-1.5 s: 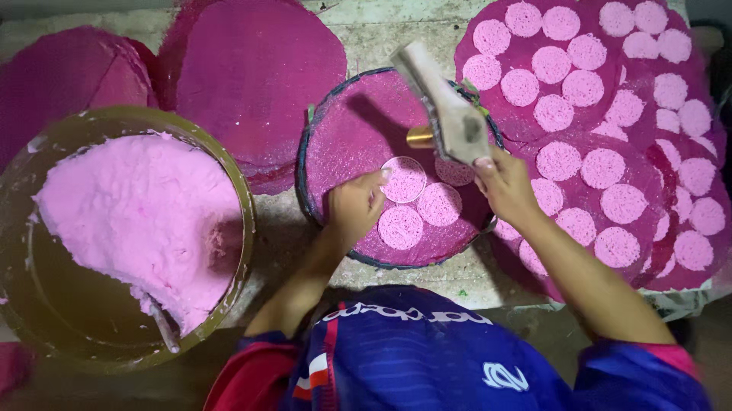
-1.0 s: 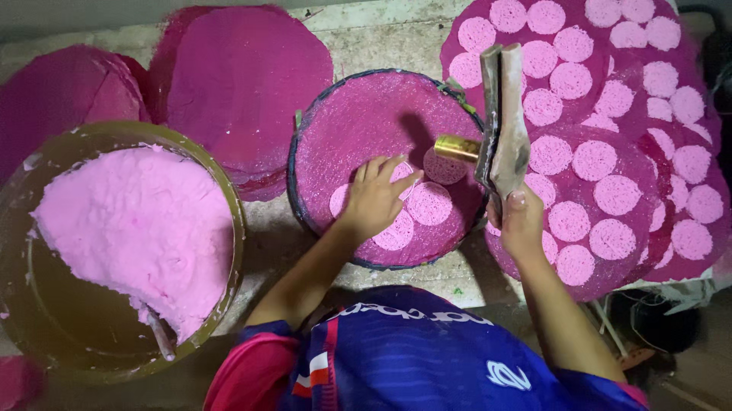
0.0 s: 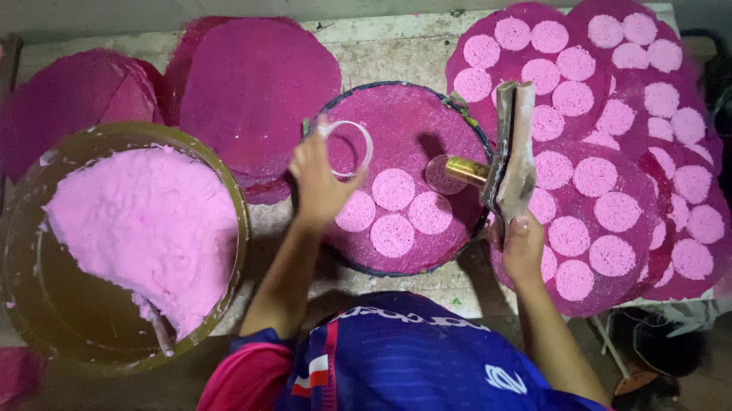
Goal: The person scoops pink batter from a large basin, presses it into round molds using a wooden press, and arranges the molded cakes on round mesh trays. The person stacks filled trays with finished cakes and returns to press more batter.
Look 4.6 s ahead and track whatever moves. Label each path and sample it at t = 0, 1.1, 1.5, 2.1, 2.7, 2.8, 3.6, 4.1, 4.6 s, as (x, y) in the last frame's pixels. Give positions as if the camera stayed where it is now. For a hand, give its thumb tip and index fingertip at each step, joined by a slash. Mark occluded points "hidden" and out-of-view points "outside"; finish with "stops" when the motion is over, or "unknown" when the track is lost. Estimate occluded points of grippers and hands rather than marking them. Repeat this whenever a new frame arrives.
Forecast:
wooden batter press with brass nozzle: (507, 177) (452, 193) (293, 370) (67, 377) (27, 282) (18, 287) (27, 290) (117, 285) (82, 287)
white ring mold: (347, 148) (325, 151) stops
flat metal batter spatula: (160, 328) hidden hidden hidden hidden (141, 280) (213, 286) (90, 297) (64, 291)
left hand: (367, 169)/(318, 115) (382, 220)/(351, 132) (294, 355)/(320, 323) (8, 396)/(65, 360) (53, 281)/(46, 274) (44, 282)/(29, 275) (56, 283)/(17, 271) (141, 289)/(119, 258) (99, 288)/(89, 265)
right hand: (520, 218)/(493, 215) (458, 239)/(450, 234) (334, 363)/(313, 300) (161, 302)/(144, 277) (135, 306)/(169, 288) (150, 282)/(177, 261) (237, 279)/(225, 265) (121, 296)/(107, 285) (94, 301)/(79, 288)

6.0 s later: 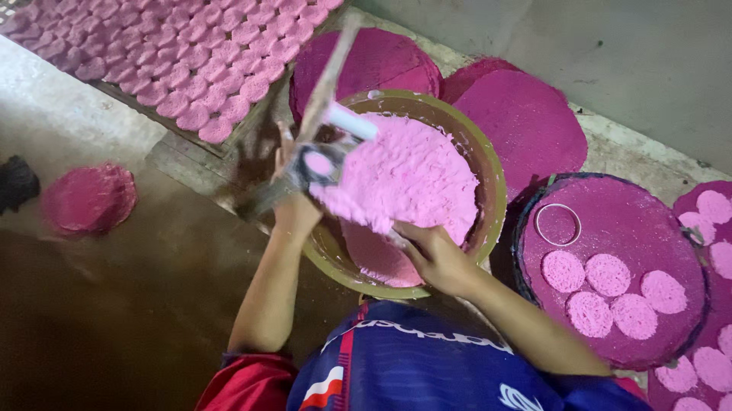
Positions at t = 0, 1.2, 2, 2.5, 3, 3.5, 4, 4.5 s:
wooden batter press with brass nozzle: (315, 156) (622, 369) outside (731, 392) outside (623, 352) (611, 294) (625, 291)
white ring mold: (557, 225) (557, 225) (557, 225) (557, 225) (569, 301) (596, 307) stops
round mesh tray with dark rim: (612, 271) (612, 271) (594, 277) (615, 281) (621, 276) stops
flat metal batter spatula: (368, 219) hidden (347, 274) stops
left hand: (328, 168)/(314, 145) (561, 371)/(583, 344) (509, 261)/(512, 251) (538, 337)/(528, 288) (553, 326)/(573, 270) (569, 234)/(624, 240) (532, 211)/(550, 217) (557, 207)/(568, 217)
right hand: (402, 246)/(390, 227) outside/(702, 333) outside outside/(673, 398) outside/(694, 406) (663, 384)/(600, 388) (655, 325)/(639, 360) (663, 324)/(654, 343)

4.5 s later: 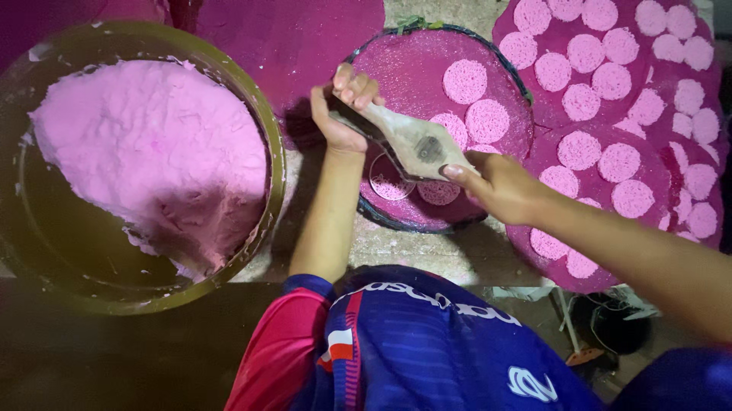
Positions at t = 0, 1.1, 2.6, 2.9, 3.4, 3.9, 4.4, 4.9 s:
wooden batter press with brass nozzle: (417, 148) (402, 142) (484, 131) (425, 111) (408, 108) (397, 102) (417, 86) (427, 81)
white ring mold: (392, 177) (392, 177) (403, 126) stops
left hand: (323, 85)/(339, 91) (309, 76)/(338, 74) (402, 99)/(382, 62) (312, 39)/(353, 50) (309, 60)/(335, 77) (290, 44)/(322, 62) (311, 29)/(342, 43) (364, 72)/(392, 92)
right hand: (450, 168)/(465, 184) (436, 167)/(434, 155) (519, 163)/(487, 168) (469, 118)/(475, 162) (439, 113)/(466, 137) (424, 110)/(430, 123) (450, 100)/(457, 116) (461, 94)/(462, 114)

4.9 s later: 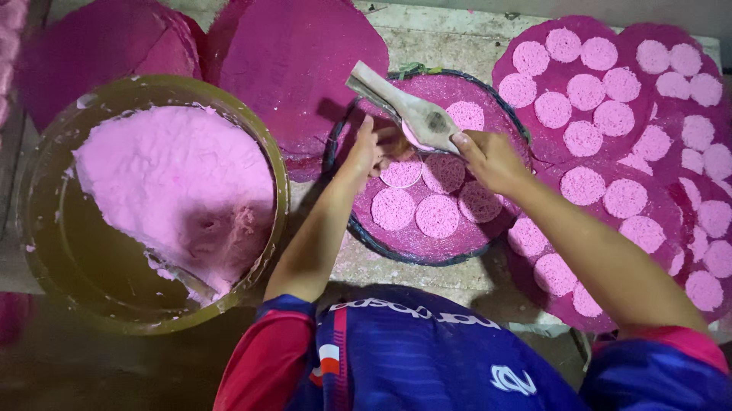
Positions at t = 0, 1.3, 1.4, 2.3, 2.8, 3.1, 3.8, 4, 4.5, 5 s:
wooden batter press with brass nozzle: (426, 123) (519, 161) (520, 160) (527, 167) (355, 341) (287, 409) (85, 236) (43, 232) (48, 231) (63, 226)
white ring mold: (400, 167) (401, 166) (400, 166) (360, 134) (354, 119) stops
flat metal batter spatula: (189, 280) (189, 280) (189, 280) (189, 280) (189, 280) (189, 280) (189, 280) (185, 253) (182, 241) (177, 222)
left hand: (368, 114)/(396, 130) (403, 179)/(399, 149) (410, 186)/(385, 137) (385, 159)/(351, 97) (359, 304)/(374, 294) (267, 392)/(297, 356) (106, 277)/(120, 261) (90, 237)/(86, 234) (80, 233)/(72, 230) (92, 231)/(45, 206)
right hand: (457, 136)/(461, 153) (542, 193)/(504, 204) (543, 193)/(504, 207) (536, 202)/(506, 207) (410, 344)/(411, 278) outside/(337, 357) (122, 181)/(70, 145) (197, 254)/(203, 243) (176, 243)/(161, 252) (224, 205)/(224, 197)

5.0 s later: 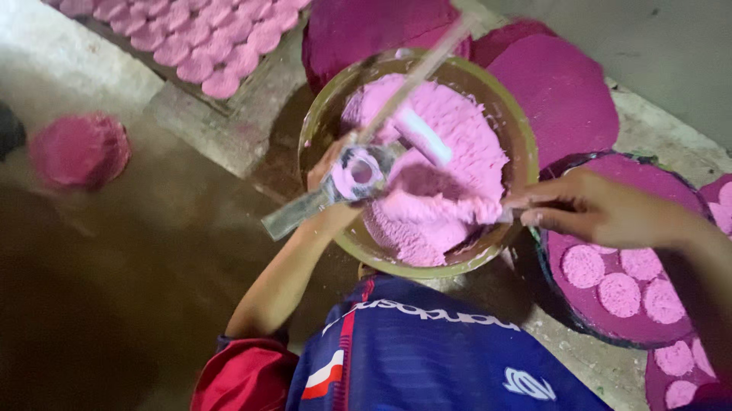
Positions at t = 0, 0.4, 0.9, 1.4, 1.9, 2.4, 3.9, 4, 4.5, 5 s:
wooden batter press with brass nozzle: (364, 163) (399, 178) (371, 142) (373, 131) (400, 171) (380, 176) (368, 133) (367, 129) (352, 146) (378, 120)
flat metal batter spatula: (469, 211) (424, 187) (407, 152) (410, 167) (425, 179) (447, 176) (423, 154) (411, 166) (478, 97) (446, 135)
left hand: (377, 179)/(365, 142) (411, 198)/(412, 159) (383, 147)/(365, 123) (384, 146)/(367, 109) (406, 187)/(406, 158) (387, 197)/(384, 171) (385, 153)/(368, 124) (381, 147)/(363, 111) (352, 190)/(356, 180) (407, 159)/(406, 151)
right hand: (525, 220)/(504, 208) (461, 203)/(453, 187) (455, 202)/(440, 169) (443, 204)/(439, 179) (448, 200)/(447, 184) (499, 184)/(476, 169) (449, 188)/(442, 163) (437, 196)/(428, 169) (515, 134)/(506, 105) (450, 159)/(454, 135)

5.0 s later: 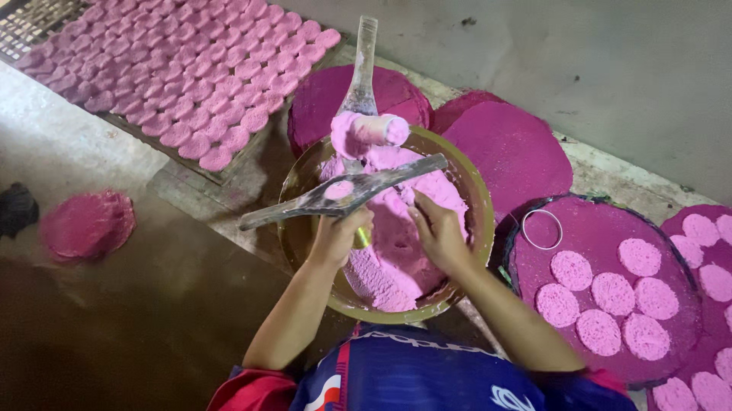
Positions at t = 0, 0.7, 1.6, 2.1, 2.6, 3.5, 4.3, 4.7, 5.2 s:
wooden batter press with brass nozzle: (343, 183) (339, 179) (499, 347) (609, 362) outside outside (723, 400) (729, 397) (643, 377)
white ring mold: (542, 229) (542, 229) (542, 229) (542, 229) (542, 229) (543, 314) (544, 323) (520, 318) hidden
round mesh tray with dark rim: (602, 291) (602, 291) (602, 291) (602, 291) (582, 293) (613, 308) (613, 308) (588, 303) (657, 317)
flat metal batter spatula: (400, 192) (378, 198) (373, 270) stops
left hand: (371, 214)/(370, 207) (364, 214)/(363, 194) (497, 341)/(505, 331) (592, 386)/(591, 363) (513, 242)/(522, 242) (533, 342)/(532, 280) (545, 356)/(546, 291) (504, 274)/(499, 267) (573, 292)/(589, 264)
right hand: (410, 212)/(412, 191) (393, 213)/(392, 195) (580, 388)/(563, 349) outside/(617, 352) outside outside/(686, 399) outside/(675, 400) outside/(682, 396) outside/(619, 406)

